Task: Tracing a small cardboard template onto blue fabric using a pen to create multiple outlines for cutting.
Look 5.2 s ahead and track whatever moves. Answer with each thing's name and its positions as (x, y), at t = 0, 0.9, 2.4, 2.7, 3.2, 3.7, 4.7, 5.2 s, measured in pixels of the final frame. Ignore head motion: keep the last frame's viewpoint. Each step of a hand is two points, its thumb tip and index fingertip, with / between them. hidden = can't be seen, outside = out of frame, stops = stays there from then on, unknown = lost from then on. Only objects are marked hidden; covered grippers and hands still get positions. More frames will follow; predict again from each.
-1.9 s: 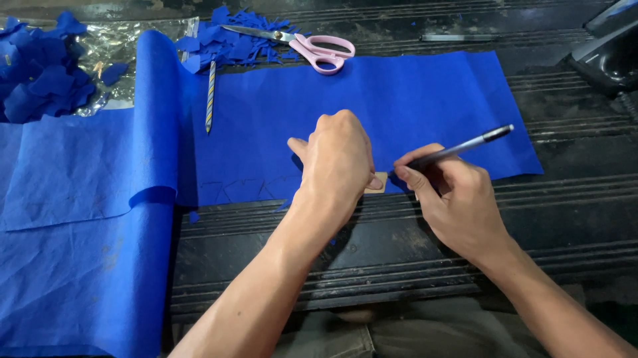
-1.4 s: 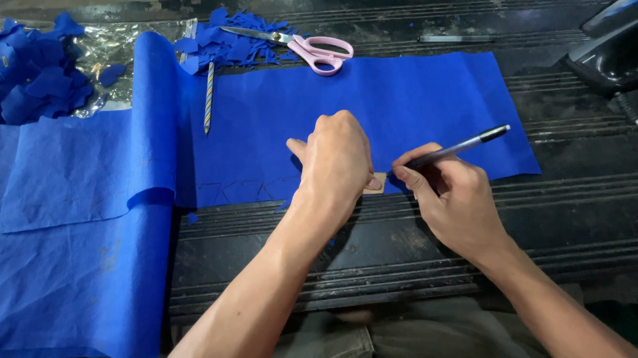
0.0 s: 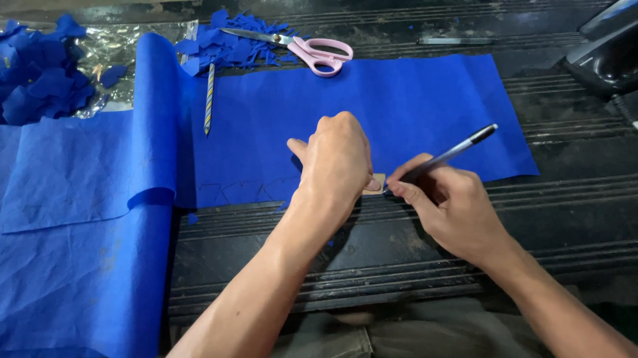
black and silver ballpoint pen: (444, 157) (443, 150) (439, 148) (450, 144) (437, 155) (450, 145) (442, 146) (442, 150)
left hand: (357, 189)/(363, 176) (377, 190)/(368, 196) stops
right hand: (396, 184)/(394, 190) (392, 178)/(393, 182) (391, 177)/(393, 181) (396, 170)/(398, 170) (389, 185)/(391, 188) (397, 167)/(398, 169) (394, 169)/(395, 174) (393, 173)/(396, 179)

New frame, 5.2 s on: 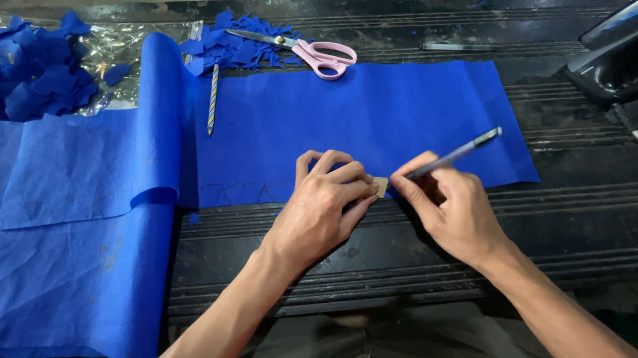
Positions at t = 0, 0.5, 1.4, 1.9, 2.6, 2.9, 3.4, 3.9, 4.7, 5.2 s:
black and silver ballpoint pen: (447, 158) (447, 154) (444, 158) (446, 160) (435, 201) (437, 191) (439, 162) (434, 151) (429, 159) (416, 135)
right hand: (398, 180)/(399, 185) (399, 176)/(401, 181) (397, 180)/(397, 186) (398, 179)/(398, 184) (383, 189)/(384, 178) (382, 189)/(384, 173) (382, 158)/(371, 146) (373, 176)/(382, 163) (365, 173)/(377, 169) (368, 170)/(364, 166)

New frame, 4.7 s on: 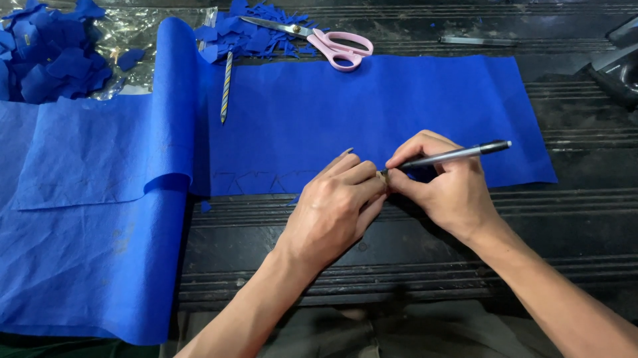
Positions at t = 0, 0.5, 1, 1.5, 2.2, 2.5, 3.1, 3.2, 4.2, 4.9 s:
black and silver ballpoint pen: (447, 156) (433, 131) (434, 136) (433, 132) (435, 134) (462, 118) (435, 136) (433, 135) (431, 128) (429, 129)
right hand: (380, 168)/(391, 165) (382, 165)/(379, 161) (384, 163)/(380, 159) (384, 167)/(381, 166) (387, 165)/(383, 161) (406, 140)/(404, 135) (385, 164)/(383, 160) (385, 165)/(382, 161) (386, 162)/(384, 161) (386, 167)/(386, 166)

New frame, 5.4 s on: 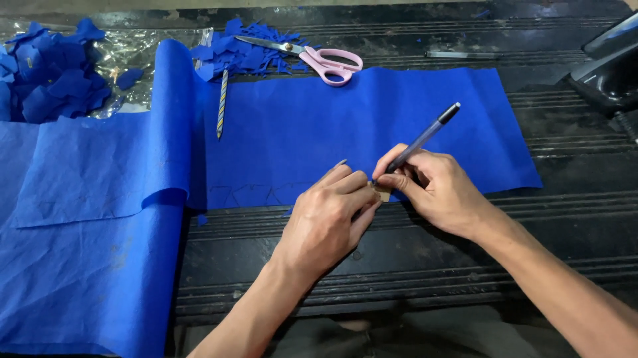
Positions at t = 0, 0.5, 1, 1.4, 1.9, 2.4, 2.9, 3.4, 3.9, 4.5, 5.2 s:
black and silver ballpoint pen: (417, 143) (424, 138) (424, 140) (429, 139) (417, 138) (424, 139) (431, 136) (433, 136) (434, 137) (433, 139) (403, 138)
left hand: (379, 200)/(368, 209) (381, 201)/(368, 210) (380, 199)/(369, 210) (381, 200)/(369, 208) (380, 200)/(369, 209) (381, 202)/(368, 212) (378, 199)/(369, 209) (379, 199)/(369, 210) (381, 199)/(369, 210) (381, 200)/(368, 212) (379, 219)/(382, 200)
right hand: (379, 179)/(377, 178) (384, 169)/(381, 165) (382, 173)/(379, 169) (388, 174)/(386, 172) (380, 173)/(378, 172) (385, 175)/(383, 171) (393, 173)/(392, 171) (393, 173)/(390, 171) (392, 172)/(389, 170) (394, 175)/(392, 173) (371, 175)/(367, 174)

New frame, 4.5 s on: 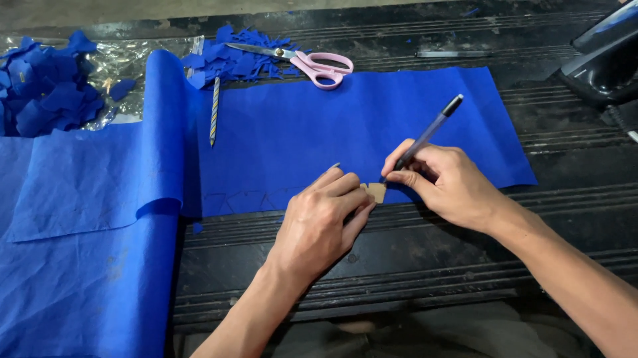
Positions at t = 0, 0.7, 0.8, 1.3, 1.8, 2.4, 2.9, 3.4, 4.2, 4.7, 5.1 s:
black and silver ballpoint pen: (423, 138) (393, 138) (393, 140) (379, 139) (372, 139) (387, 134) (388, 132) (389, 132) (391, 128) (392, 134) (392, 135)
left hand: (372, 200)/(360, 213) (371, 219)/(373, 200) (375, 229)/(373, 199) (359, 228)/(369, 199) (355, 227)/(369, 200) stops
right hand: (385, 175)/(383, 172) (362, 176)/(358, 175) (364, 177)/(360, 176) (352, 178)/(349, 181) (350, 178)/(345, 183) (362, 172)/(358, 176) stops

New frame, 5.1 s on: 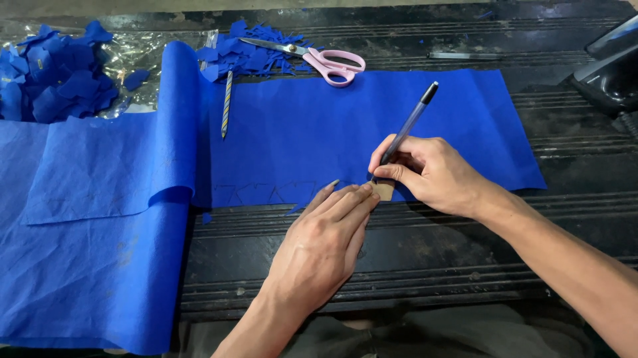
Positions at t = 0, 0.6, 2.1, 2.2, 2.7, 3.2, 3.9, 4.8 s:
black and silver ballpoint pen: (404, 132) (399, 128) (398, 130) (397, 130) (466, 148) (492, 217) (405, 232) (399, 239)
left hand: (364, 220)/(379, 194) (364, 221)/(379, 194) (365, 220)/(380, 194) (364, 220)/(379, 194) (365, 207)/(374, 213) (355, 183)/(375, 197) (364, 190)/(374, 178) (368, 196)/(374, 177)
right hand: (375, 167)/(373, 173) (372, 167)/(372, 172) (375, 166)/(371, 173) (375, 165)/(372, 174) (415, 152)/(417, 148) (422, 194)/(426, 186) (362, 207)/(364, 205) (364, 207)/(369, 217)

